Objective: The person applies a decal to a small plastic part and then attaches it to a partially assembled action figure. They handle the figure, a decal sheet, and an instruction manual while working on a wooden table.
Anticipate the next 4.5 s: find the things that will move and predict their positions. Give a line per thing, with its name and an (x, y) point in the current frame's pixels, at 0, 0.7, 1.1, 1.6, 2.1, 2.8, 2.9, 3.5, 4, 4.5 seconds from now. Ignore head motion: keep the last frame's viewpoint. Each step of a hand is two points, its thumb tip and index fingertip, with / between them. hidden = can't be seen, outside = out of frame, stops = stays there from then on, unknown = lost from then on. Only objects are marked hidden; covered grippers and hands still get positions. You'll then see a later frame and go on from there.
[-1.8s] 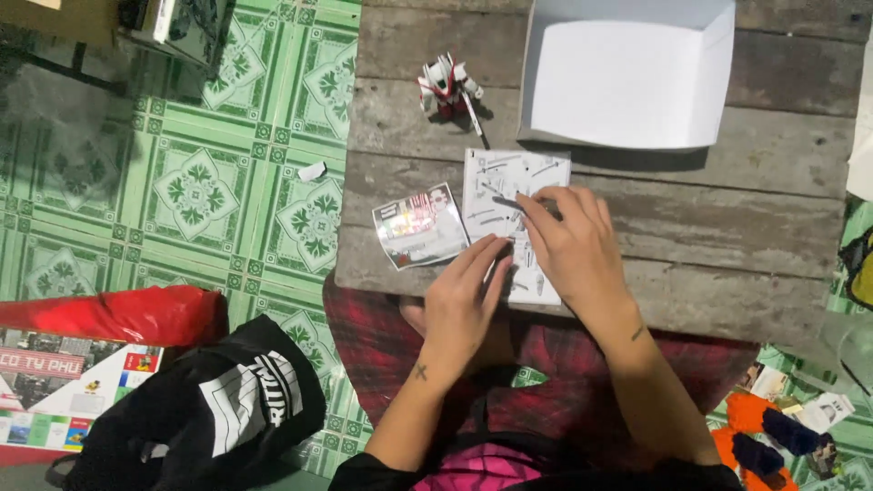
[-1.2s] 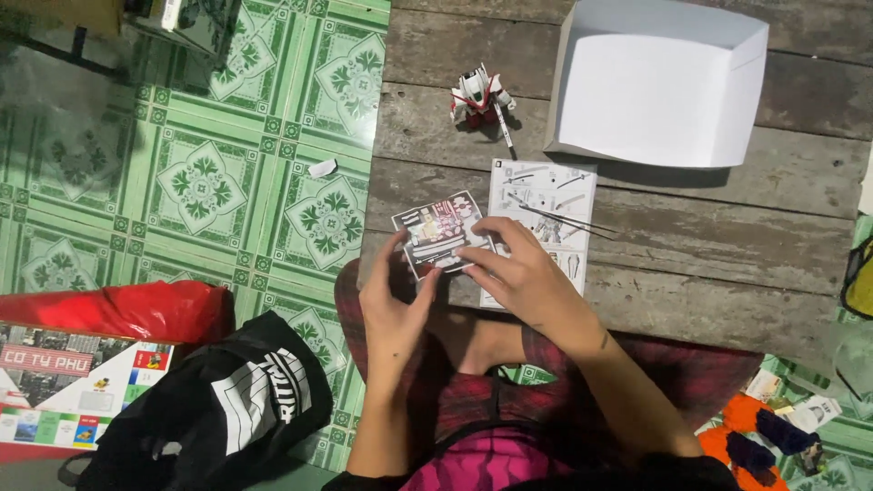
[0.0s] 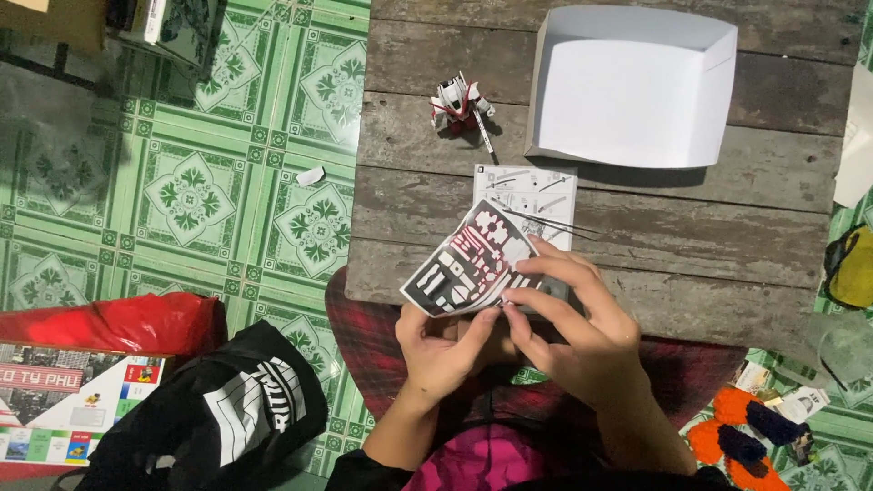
glossy decal sheet: (471, 262) (472, 289) (481, 284) (483, 285) (483, 279) (456, 269) (460, 269) (450, 288) (470, 298) (475, 333)
metal tweezers: (543, 221) (543, 221) (543, 221) (543, 221) (543, 221) (540, 217) (540, 216) (647, 279) (629, 379) (626, 426)
left hand: (492, 315)/(465, 293) (494, 329)/(485, 304) (489, 333)/(479, 309) (501, 331)/(479, 315) (496, 331)/(484, 318) (485, 315)/(457, 286) (488, 322)/(458, 291) (485, 331)/(478, 304) (501, 352)/(491, 254) (504, 373)/(498, 292)
right hand: (508, 298)/(508, 292) (515, 324)/(513, 317) (520, 336)/(516, 324) (519, 320)/(524, 317) (519, 317)/(517, 310) (553, 235)/(543, 218) (553, 233)/(541, 216) (616, 274)/(645, 266) (551, 369)/(555, 350) (561, 408)/(585, 417)

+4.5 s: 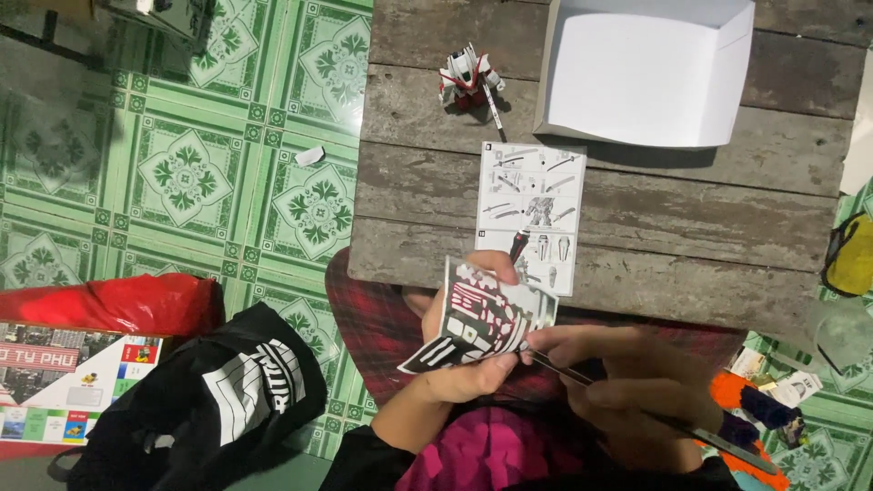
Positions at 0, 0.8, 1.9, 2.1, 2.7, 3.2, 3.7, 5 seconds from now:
glossy decal sheet: (484, 316) (479, 341) (524, 288) (522, 285) (514, 291) (498, 288) (494, 298) (501, 277)
metal tweezers: (644, 412) (651, 422) (611, 276) (600, 274) (592, 280) (600, 374) (584, 379) (574, 338)
left hand: (511, 358)/(505, 276) (512, 365)/(500, 322) (520, 333)/(509, 313) (514, 330)/(506, 322) (513, 333)/(499, 331) (504, 342)/(487, 316) (523, 349)/(519, 334) (512, 329)/(505, 310)
right hand: (569, 393)/(596, 402) (572, 404)/(602, 411) (535, 335)/(539, 292) (530, 330)/(537, 297) (507, 343)/(530, 313) (518, 349)/(537, 327) (522, 344)/(535, 328) (531, 317)/(541, 312)

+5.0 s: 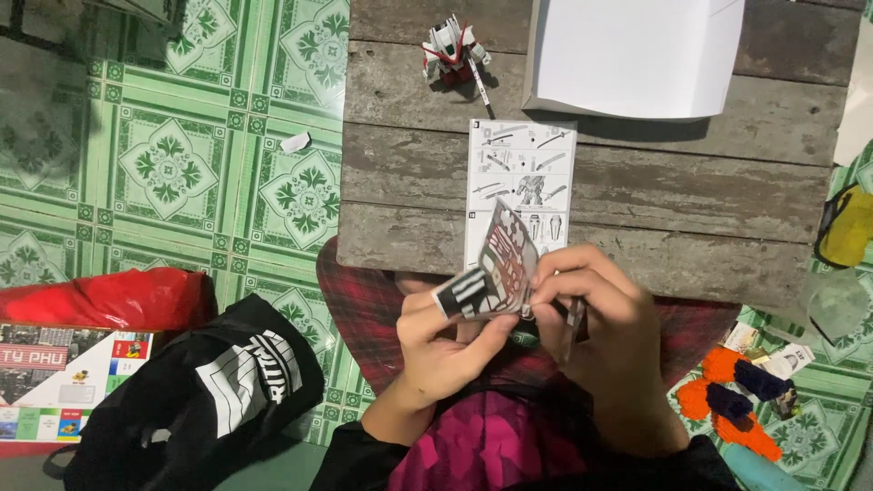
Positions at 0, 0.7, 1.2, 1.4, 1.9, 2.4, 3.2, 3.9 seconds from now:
glossy decal sheet: (496, 267) (450, 221) (463, 229) (489, 257) (548, 291) (546, 327) (516, 315) (449, 228)
metal tweezers: (572, 327) (583, 222) (525, 167) (509, 163) stops
small white decal: hidden hidden hidden hidden hidden (525, 342) (535, 406) (549, 335)
left hand: (508, 320)/(501, 301) (468, 257)/(449, 236) (449, 252)/(439, 201) (470, 274)/(476, 212) (509, 290)/(513, 272) (513, 330)/(522, 311) (485, 319)/(487, 307) (507, 248)/(511, 222)
right hand: (528, 307)/(538, 302) (559, 212)/(546, 202) (529, 182)/(518, 158) (521, 277)/(515, 251) (532, 311)/(539, 288) (527, 347)/(528, 333) (534, 396)/(539, 403) (549, 337)/(562, 311)

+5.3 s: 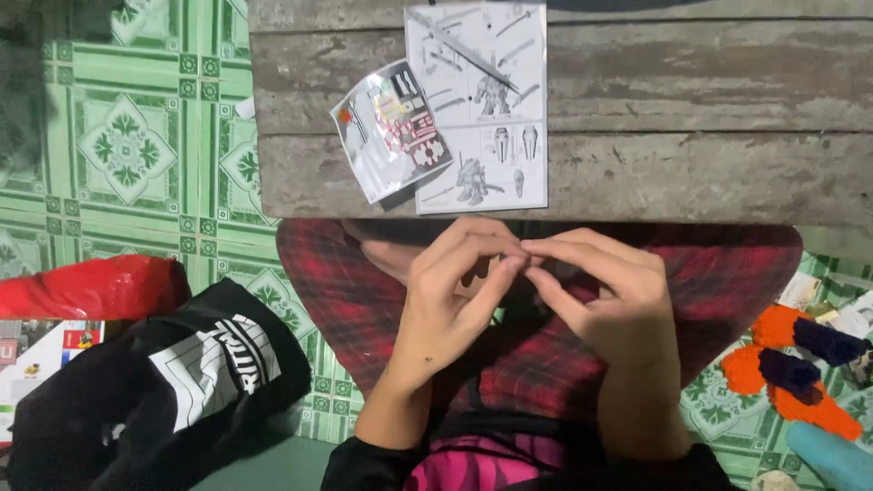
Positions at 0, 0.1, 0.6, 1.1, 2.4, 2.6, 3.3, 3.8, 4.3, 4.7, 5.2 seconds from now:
small black and red plastic shield part: hidden hidden hidden (505, 250) (520, 296) (521, 296) (524, 296) (530, 306) (519, 311) (535, 314) (536, 341)
small white decal: hidden hidden hidden (537, 266) (532, 293) (532, 293) (534, 295) (536, 295) (540, 312) (543, 324) (533, 352)
left hand: (519, 266)/(520, 256) (517, 264)/(519, 253) (517, 258)/(525, 260) (492, 256)/(519, 225) (520, 311)/(527, 286) (517, 304)/(519, 290) (508, 297)/(516, 288) (515, 308)/(535, 295) (530, 334)/(530, 300) (529, 337)/(532, 307) (522, 343)/(524, 334)
right hand: (534, 278)/(532, 247) (533, 275)/(531, 245) (529, 265)/(527, 267) (537, 259)/(533, 269) (549, 316)/(541, 293) (545, 315)/(533, 290) (539, 312)/(536, 285) (543, 307)/(554, 298) (546, 319)/(562, 311) (546, 345)/(564, 329) (536, 369)/(546, 357)

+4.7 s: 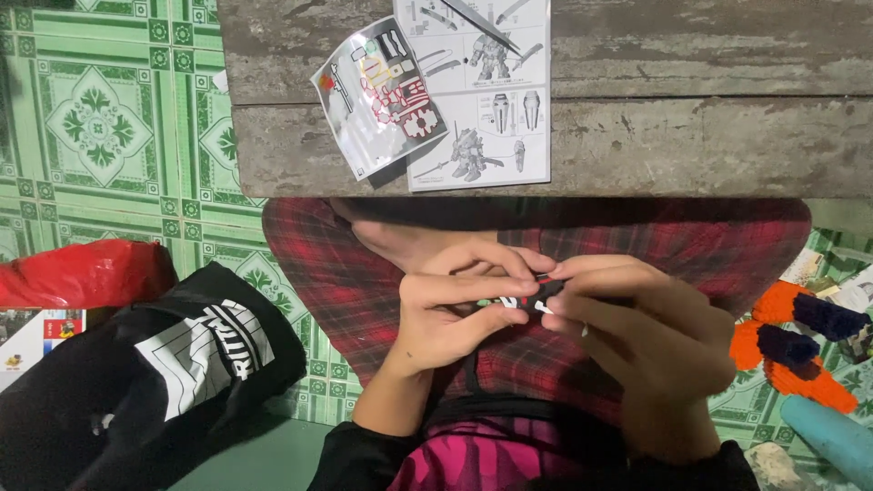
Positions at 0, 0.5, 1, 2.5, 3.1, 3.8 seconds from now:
small black and red plastic shield part: (533, 296) (535, 324) (531, 326) (527, 323) (526, 321) (525, 332)
small white decal: (542, 307) (531, 336) (526, 334) stops
left hand: (527, 321)/(530, 289) (519, 327)/(521, 318) (520, 329)/(528, 313) (520, 326)/(526, 308) (518, 326)/(525, 307) (519, 330)/(522, 323)
right hand: (544, 329)/(564, 312) (534, 354)/(545, 341) (535, 354)/(540, 340) (533, 352)/(534, 336) (531, 348)/(529, 332) (534, 355)/(537, 341)

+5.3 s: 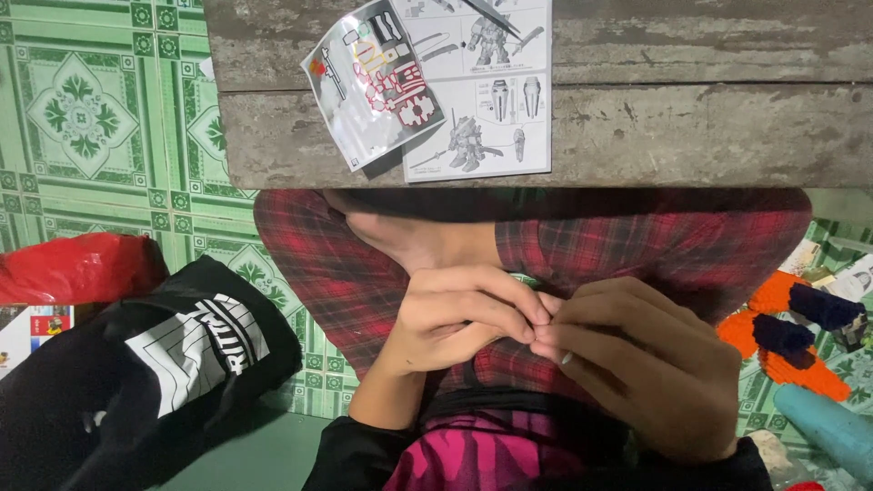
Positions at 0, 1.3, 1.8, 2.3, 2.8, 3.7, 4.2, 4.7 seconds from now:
right hand: (541, 350)/(548, 337) (544, 363)/(551, 351) (542, 356)/(552, 343) (549, 354)/(562, 333) (552, 368)/(557, 338) (542, 352)/(558, 346) (538, 356)/(546, 345) (550, 350)/(561, 308)

